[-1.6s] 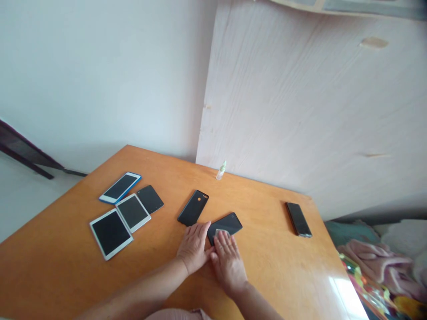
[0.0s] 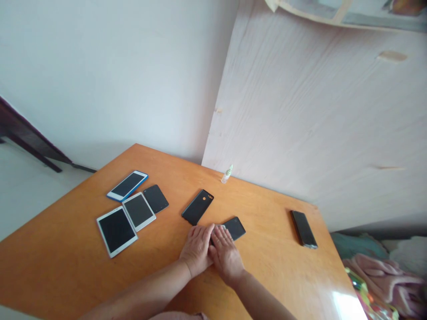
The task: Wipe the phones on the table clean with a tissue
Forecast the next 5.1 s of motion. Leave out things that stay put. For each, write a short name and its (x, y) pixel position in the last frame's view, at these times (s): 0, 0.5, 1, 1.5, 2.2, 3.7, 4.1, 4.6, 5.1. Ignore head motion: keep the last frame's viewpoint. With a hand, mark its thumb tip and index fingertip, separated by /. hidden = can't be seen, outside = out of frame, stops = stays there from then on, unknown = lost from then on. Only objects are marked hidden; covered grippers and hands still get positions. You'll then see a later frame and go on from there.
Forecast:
small white tissue: (222, 228) (222, 228) (241, 224) (231, 232) (237, 217) (217, 236) (223, 239) (243, 231) (256, 247)
left hand: (212, 248)/(215, 226) (213, 250)/(215, 226) (214, 250)/(215, 226) (214, 249)/(215, 227) (213, 250)/(214, 227) (211, 248)/(214, 227) (213, 249)/(215, 229) (215, 248)/(216, 236) (214, 225)/(216, 225)
right hand: (216, 243)/(215, 229) (219, 244)/(216, 230) (231, 242)/(231, 230) (224, 249)/(223, 235) (226, 231)/(225, 222) (215, 251)/(213, 237) (219, 255)/(218, 240) (244, 242)/(239, 231) (259, 251)/(257, 245)

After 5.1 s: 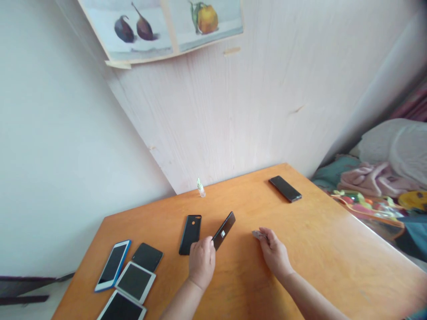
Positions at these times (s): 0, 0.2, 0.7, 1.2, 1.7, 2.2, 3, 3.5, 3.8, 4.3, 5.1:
small white tissue: (258, 235) (258, 236) (260, 240) (237, 224) (233, 221) (221, 237) (218, 233) (218, 232) (220, 237) (224, 239) (224, 234)
left hand: (211, 244)/(214, 241) (207, 238)/(212, 241) (222, 248)/(214, 237) (221, 253)/(211, 235) (222, 256)/(212, 236) stops
right hand: (261, 236)/(258, 231) (262, 239)/(259, 237) (265, 244)/(258, 240) (242, 231)/(235, 226) (231, 239)/(228, 227) (224, 249)/(218, 239) (222, 242)/(216, 232) (224, 245)/(217, 234) (226, 252)/(219, 240) (230, 255)/(222, 241) (228, 245)/(222, 233)

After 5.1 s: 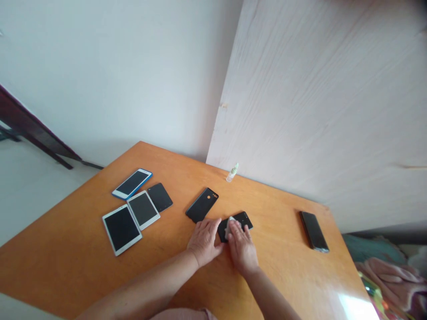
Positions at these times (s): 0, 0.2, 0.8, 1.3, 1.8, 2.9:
black smartphone with white sticker on back: (235, 227) (234, 226) (234, 226) (235, 233) (228, 248) (229, 248)
small white tissue: (231, 225) (230, 220) (234, 223) (244, 229) (227, 241) (241, 235)
left hand: (219, 243)/(222, 221) (218, 243)/(222, 220) (218, 243)/(221, 221) (219, 250)/(221, 231) (212, 271)/(214, 248) (212, 270)/(212, 242)
right hand: (230, 237)/(230, 223) (229, 233)/(229, 218) (232, 235)/(231, 221) (234, 243)/(235, 228) (223, 261)/(222, 244) (234, 249)/(234, 233)

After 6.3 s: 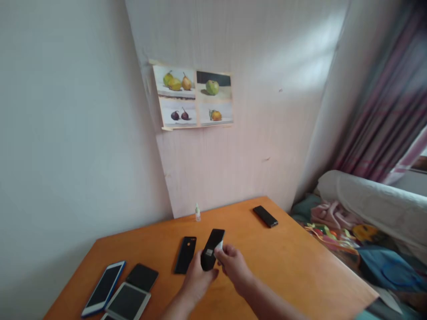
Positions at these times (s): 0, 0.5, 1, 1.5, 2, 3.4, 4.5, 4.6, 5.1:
black smartphone with white sticker on back: (212, 249) (207, 249) (208, 253) (206, 248) (214, 249) (218, 251) (223, 257) stops
small white tissue: hidden (215, 249) (218, 253) (225, 235) (213, 250) (215, 241) (220, 247) (224, 241) (237, 226)
left hand: (215, 274)/(211, 256) (211, 269)/(206, 251) (211, 275)/(206, 254) (199, 271)/(197, 244) (204, 270)/(203, 243) (206, 270)/(207, 244) (209, 277)/(214, 246) (210, 277)/(214, 246) (207, 275)/(210, 245)

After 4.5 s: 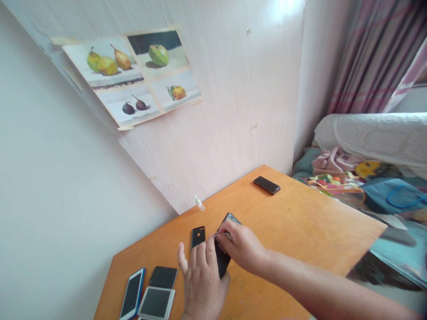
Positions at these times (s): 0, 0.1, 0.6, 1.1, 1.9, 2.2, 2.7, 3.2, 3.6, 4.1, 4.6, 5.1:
black smartphone with white sticker on back: (226, 244) (226, 244) (224, 244) (218, 240) (220, 239) (222, 237) (226, 238) (223, 242) (223, 257) (215, 240) (202, 231) (204, 237)
small white tissue: (221, 236) (224, 228) (235, 209) (236, 215) (226, 228) (228, 223) (220, 229) (235, 222) (238, 244) (229, 247) (210, 252) (211, 243)
left hand: (217, 266)/(214, 238) (218, 267)/(214, 238) (214, 266)/(209, 238) (213, 261)/(205, 236) (213, 259)/(209, 234) (213, 257)/(211, 230) (215, 258)/(216, 231) (213, 261)/(216, 231) (210, 271)/(223, 241) (191, 234)/(205, 212) (219, 251)/(190, 226) (209, 264)/(189, 232)
right hand: (223, 229)/(224, 229) (224, 225)/(225, 227) (232, 211)/(233, 215) (238, 216)/(239, 220) (229, 235)/(227, 240) (230, 228)/(228, 231) (225, 224)/(224, 228) (232, 220)/(232, 227) (236, 245)/(239, 252) (225, 238)/(228, 243) (207, 240)/(212, 245) (209, 232)/(217, 239)

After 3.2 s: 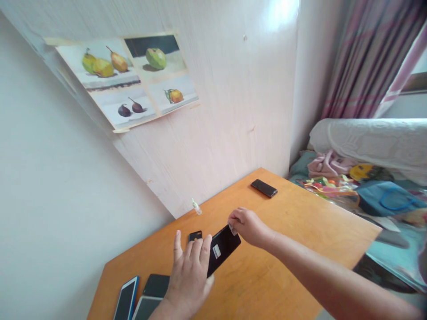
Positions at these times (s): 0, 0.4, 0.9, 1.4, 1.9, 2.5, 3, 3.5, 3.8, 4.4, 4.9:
black smartphone with white sticker on back: (220, 249) (220, 265) (212, 247) (199, 238) (200, 244) (208, 233) (219, 228) (222, 223) (217, 232) (214, 237) (208, 228)
small white tissue: (233, 228) (235, 251) (227, 255) (206, 260) (208, 251) (222, 215) (227, 210) (214, 226) (213, 211) (214, 204) (203, 228)
left hand: (209, 269)/(213, 238) (206, 280)/(220, 248) (187, 242)/(201, 218) (216, 259)/(186, 232) (205, 272)/(185, 239) (203, 257)/(195, 228) (214, 251)/(208, 221) (218, 250)/(211, 221) (215, 256)/(206, 227) (209, 264)/(204, 230) (204, 251)/(197, 225)
right hand: (229, 226)/(229, 233) (233, 252)/(237, 259) (222, 245)/(226, 250) (203, 247)/(209, 253) (205, 240)/(214, 246) (220, 211)/(228, 213) (229, 218)/(220, 211) (230, 235)/(213, 224) (226, 231)/(210, 218) (224, 231)/(209, 216) (219, 241)/(201, 232)

